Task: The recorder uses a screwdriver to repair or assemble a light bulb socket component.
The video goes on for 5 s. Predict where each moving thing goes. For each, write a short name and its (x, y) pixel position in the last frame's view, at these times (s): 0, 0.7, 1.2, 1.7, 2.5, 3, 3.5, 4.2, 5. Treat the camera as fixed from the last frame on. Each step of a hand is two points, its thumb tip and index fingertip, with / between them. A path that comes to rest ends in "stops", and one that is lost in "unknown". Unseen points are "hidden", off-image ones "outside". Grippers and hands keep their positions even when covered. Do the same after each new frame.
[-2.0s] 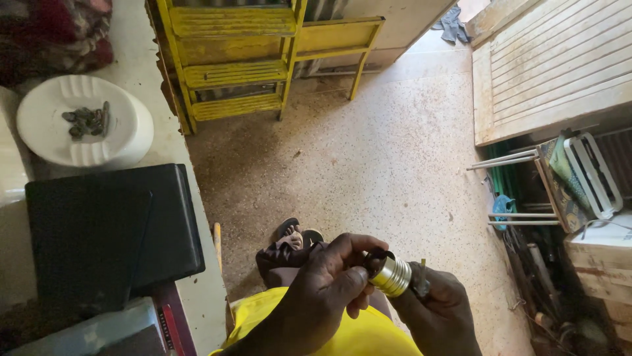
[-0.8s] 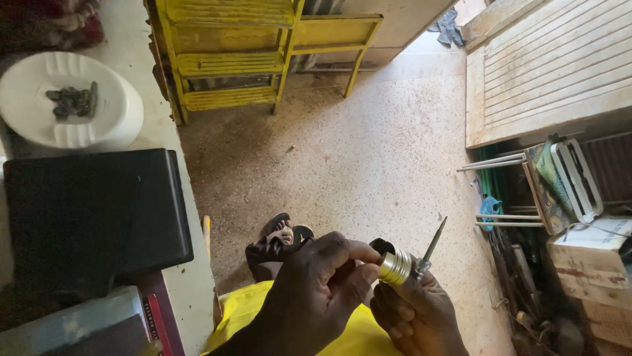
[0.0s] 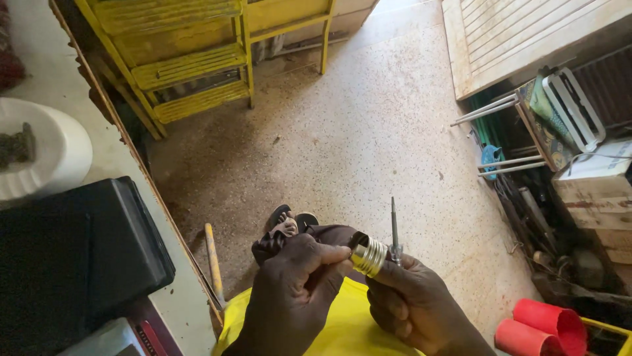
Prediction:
threaded metal bulb socket shell: (367, 255) (362, 253) (362, 257) (363, 243) (373, 238) (380, 251) (379, 254) (367, 254) (365, 244)
clear-handled tester screwdriver: (396, 245) (384, 241) (395, 240) (414, 258) (423, 246) (436, 261) (435, 275) (410, 254) (400, 246)
left hand: (346, 265)/(343, 253) (345, 264)/(339, 252) (347, 274)/(346, 259) (340, 265)/(339, 249) (368, 273)/(353, 257) (358, 275)/(364, 268) (353, 279)/(365, 269) (353, 295)/(349, 281) (343, 267)/(340, 259)
right hand: (381, 260)/(366, 269) (367, 256)/(360, 270) (377, 258)/(356, 261) (380, 277)/(351, 256) (392, 261)/(373, 251) (402, 271)/(377, 257) (382, 281)/(371, 260) (382, 280)/(363, 263) (373, 264)/(365, 261)

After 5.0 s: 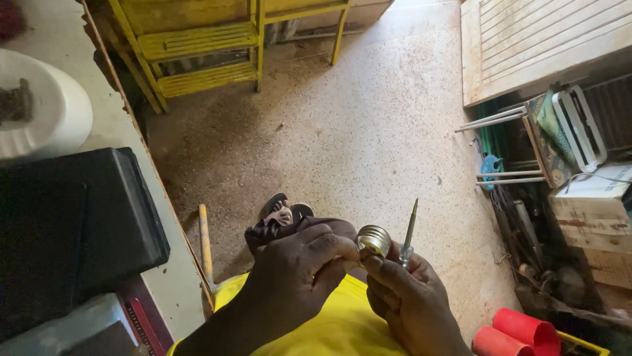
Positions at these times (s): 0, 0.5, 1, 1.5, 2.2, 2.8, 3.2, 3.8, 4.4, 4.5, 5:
threaded metal bulb socket shell: (373, 241) (370, 244) (374, 237) (373, 234) (387, 230) (396, 235) (395, 234) (398, 234) (389, 241) (391, 241) (386, 236)
clear-handled tester screwdriver: (407, 246) (406, 252) (408, 252) (411, 250) (422, 252) (431, 266) (430, 263) (430, 266) (424, 270) (426, 269) (422, 259)
left hand: (352, 262)/(350, 253) (349, 264)/(342, 254) (349, 263)/(341, 249) (348, 264)/(345, 247) (318, 257)/(334, 239) (333, 249)/(342, 259) (320, 248)/(345, 231) (334, 250)/(341, 246) (348, 265)/(351, 248) (351, 268)/(354, 250) (353, 261)/(358, 247)
right hand: (378, 262)/(370, 258) (370, 272)/(360, 257) (365, 266)/(360, 251) (366, 265)/(360, 246) (375, 257)/(376, 245) (377, 263)/(382, 245) (376, 262)/(381, 245) (378, 260)/(382, 244) (371, 269)/(371, 248) (373, 270)/(372, 250) (370, 267)/(366, 248)

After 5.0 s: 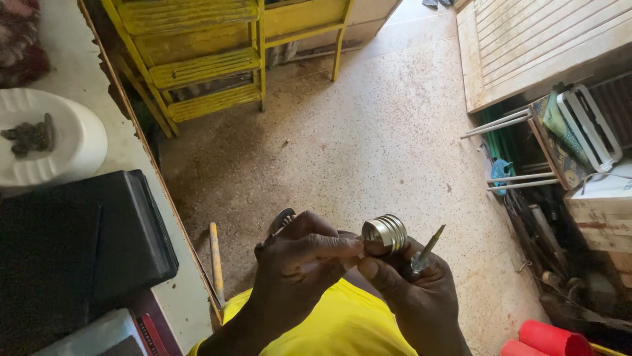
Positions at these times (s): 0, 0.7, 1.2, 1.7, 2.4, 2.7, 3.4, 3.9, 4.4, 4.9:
threaded metal bulb socket shell: (384, 235) (384, 233) (381, 237) (379, 238) (376, 244) (380, 241) (379, 244) (376, 246) stops
clear-handled tester screwdriver: (423, 257) (423, 258) (418, 264) (413, 267) (406, 279) (410, 275) (408, 277) (406, 281) (407, 279) (415, 278)
left hand: (353, 259)/(356, 245) (350, 264)/(358, 249) (344, 261)/(345, 244) (339, 259)/(345, 249) (337, 249)/(349, 262) (316, 235)/(336, 254) (345, 254)/(348, 248) (339, 254)/(340, 244) (343, 262)/(345, 257) (336, 258)/(338, 255)
right hand: (372, 268)/(368, 250) (373, 265)/(371, 249) (365, 267)/(365, 247) (363, 268)/(363, 248) (359, 271)/(359, 256) (360, 271)/(362, 254) (359, 270)/(361, 256) (360, 276)/(361, 259) (358, 273)/(358, 256) (374, 277)/(365, 253)

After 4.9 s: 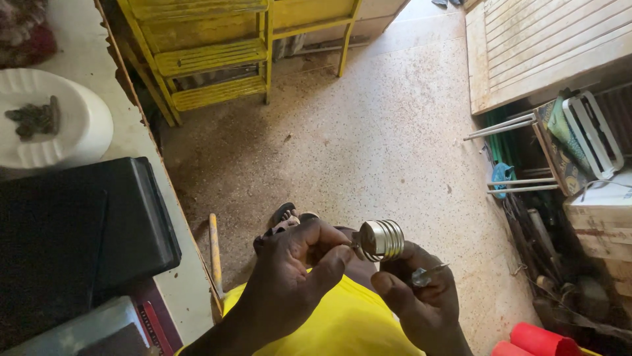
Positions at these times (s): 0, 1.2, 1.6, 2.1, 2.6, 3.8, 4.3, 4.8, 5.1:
threaded metal bulb socket shell: (380, 240) (352, 232) (355, 242) (352, 274) (322, 305) (339, 303) (329, 299) (332, 276) (333, 279)
clear-handled tester screwdriver: (423, 276) (417, 245) (413, 266) (424, 287) (399, 311) (386, 323) (393, 333) (397, 315) (371, 319)
left hand: (344, 253)/(345, 251) (327, 244)/(331, 242) (330, 244)/(334, 246) (334, 263)/(337, 258) (316, 274)/(322, 277) (316, 287)/(325, 291) (317, 282)/(323, 284) (318, 275)/(325, 280) (318, 276)/(326, 279)
right hand: (381, 274)/(372, 250) (430, 267)/(427, 244) (419, 279)/(414, 262) (425, 296)/(426, 269) (404, 327)/(408, 288) (405, 352)/(419, 326) outside/(416, 332) (395, 330)/(416, 289) outside/(398, 335)

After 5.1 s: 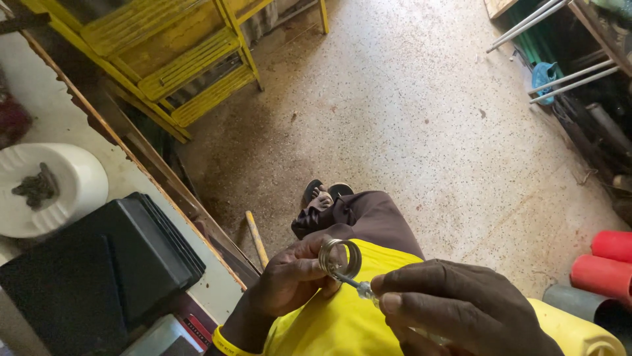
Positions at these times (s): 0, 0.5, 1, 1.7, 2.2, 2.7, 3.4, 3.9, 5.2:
threaded metal bulb socket shell: (340, 259) (352, 270) (353, 266) (356, 267) (351, 267) (350, 267) (345, 258) (347, 259) (361, 253)
clear-handled tester screwdriver: (373, 296) (372, 312) (376, 311) (371, 308) (365, 312) (368, 305) (386, 300) (408, 307) (432, 273)
right hand: (411, 335)/(401, 308) (405, 354)/(390, 311) outside/(390, 312) (402, 343)/(387, 311) (401, 354)/(377, 322) (395, 350)/(381, 313) (393, 330)/(408, 293) (424, 329)/(427, 299) (438, 283)/(455, 265)

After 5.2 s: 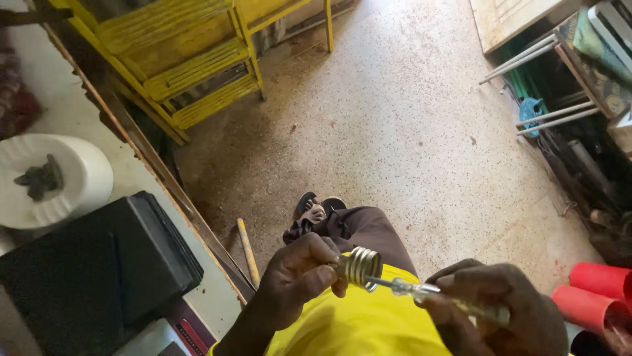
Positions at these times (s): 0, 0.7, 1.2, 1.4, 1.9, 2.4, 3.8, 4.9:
threaded metal bulb socket shell: (361, 269) (363, 263) (362, 268) (361, 261) (356, 263) (351, 255) (347, 267) (353, 275)
clear-handled tester screwdriver: (430, 294) (438, 260) (433, 265) (432, 264) (427, 253) (423, 241) (412, 251) (411, 247)
left hand: (330, 274)/(331, 269) (341, 272)/(335, 269) (334, 270)/(335, 272) (335, 272)/(335, 273) (332, 277)/(330, 272) (331, 273)/(325, 265) (327, 289)/(316, 280) (323, 285)/(318, 276)
right hand: (435, 304)/(453, 287) (464, 256)/(452, 246) (456, 277)/(457, 262) (450, 279)/(455, 269) (452, 257)/(441, 240) (449, 233)/(429, 228) (431, 248)/(420, 239) (426, 239)/(422, 233)

